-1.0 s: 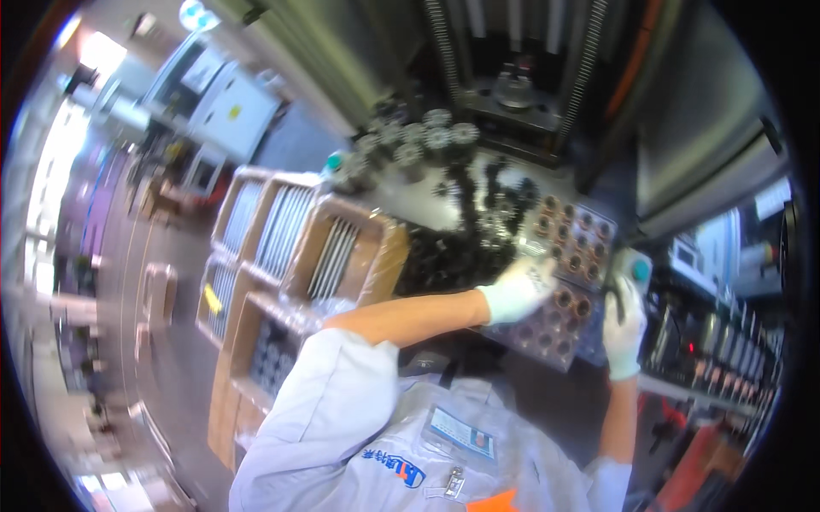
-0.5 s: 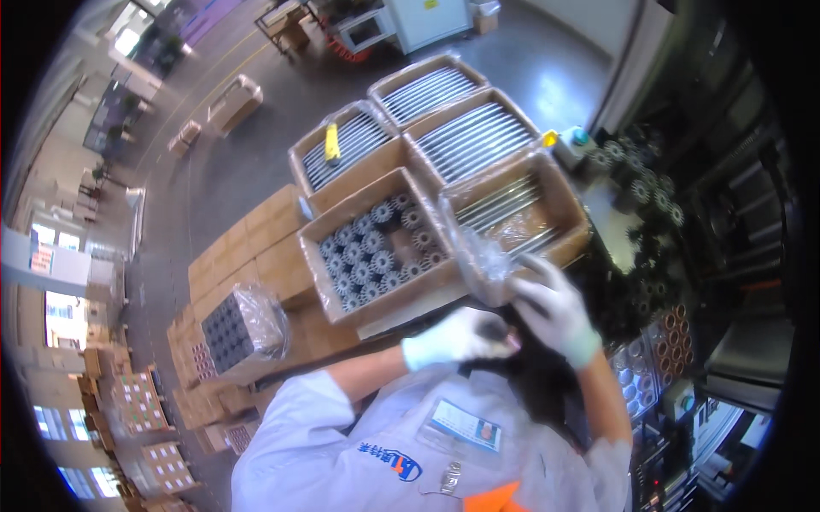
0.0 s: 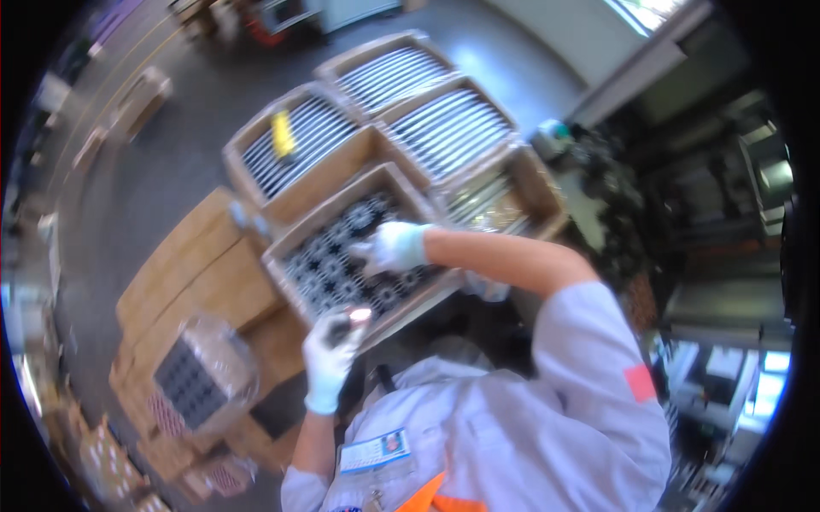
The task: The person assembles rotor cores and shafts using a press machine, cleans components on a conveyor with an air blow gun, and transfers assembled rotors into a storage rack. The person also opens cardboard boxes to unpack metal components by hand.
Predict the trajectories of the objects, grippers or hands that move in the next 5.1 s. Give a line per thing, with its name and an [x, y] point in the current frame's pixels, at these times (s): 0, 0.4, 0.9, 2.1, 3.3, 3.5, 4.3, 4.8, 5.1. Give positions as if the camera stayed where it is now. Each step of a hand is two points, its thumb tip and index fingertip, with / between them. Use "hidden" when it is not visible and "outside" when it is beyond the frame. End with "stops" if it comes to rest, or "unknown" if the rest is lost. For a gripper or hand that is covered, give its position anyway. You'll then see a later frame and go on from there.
copper commutator ring: [359, 315] [346, 292] [353, 280] [301, 275] [584, 269] [612, 253] [628, 228] [666, 218] [668, 219]
black plastic end insulator: [337, 333] [323, 307] [327, 295] [293, 301] [542, 264] [573, 246] [597, 218] hidden hidden
slotted steel rotor core: hidden [381, 220] [600, 177] hidden [601, 166] stops
slotted steel rotor core: hidden [378, 257] [584, 186] hidden [591, 173] stops
slotted steel rotor core: hidden hidden hidden [345, 285] [606, 198] [607, 207] stops
assembled rotor with shaft: hidden hidden hidden hidden hidden hidden [666, 199] [644, 277] [656, 391]
left hand: [361, 326]/[356, 317] [342, 306]/[337, 298] [346, 297]/[341, 290] [305, 285]/[300, 279] [556, 275]/[553, 268] [587, 259]/[585, 253] [601, 228]/[600, 224] [651, 212]/[652, 207] [648, 206]/[649, 200]
right hand: [390, 269]/[375, 276] [393, 274]/[382, 260] [582, 206]/[588, 191] [361, 294]/[346, 281] [604, 203]/[613, 187] [646, 225]/[659, 219] [659, 190]/[668, 202] [642, 278]/[641, 282] [655, 384]/[656, 398]

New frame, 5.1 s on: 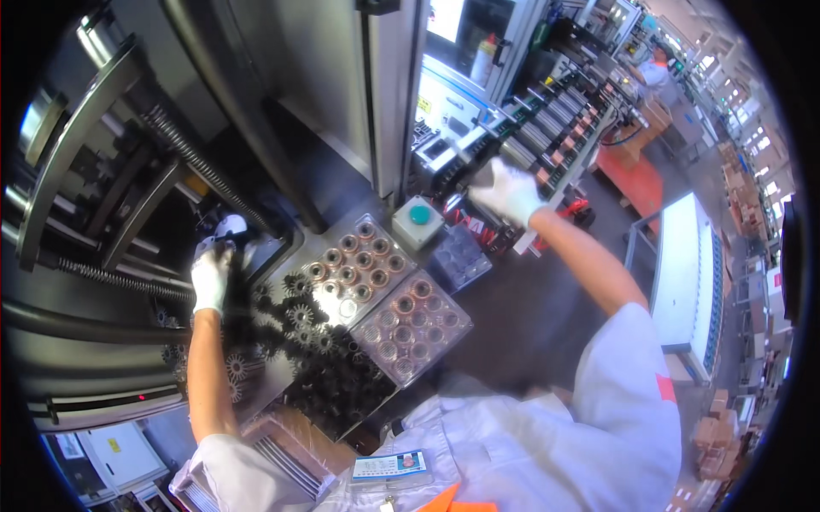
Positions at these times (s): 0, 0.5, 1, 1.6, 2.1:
copper commutator ring: [223, 279] [223, 270] [223, 261] hidden hidden
left hand: [228, 250]/[221, 247] [255, 258]/[236, 244] [188, 368]/[170, 352] [250, 402]/[228, 387] [256, 383]/[241, 374]
right hand: [471, 193]/[492, 173] [495, 169]/[500, 138] [325, 380]/[309, 377] [290, 388]/[282, 388] [255, 284]/[242, 274]

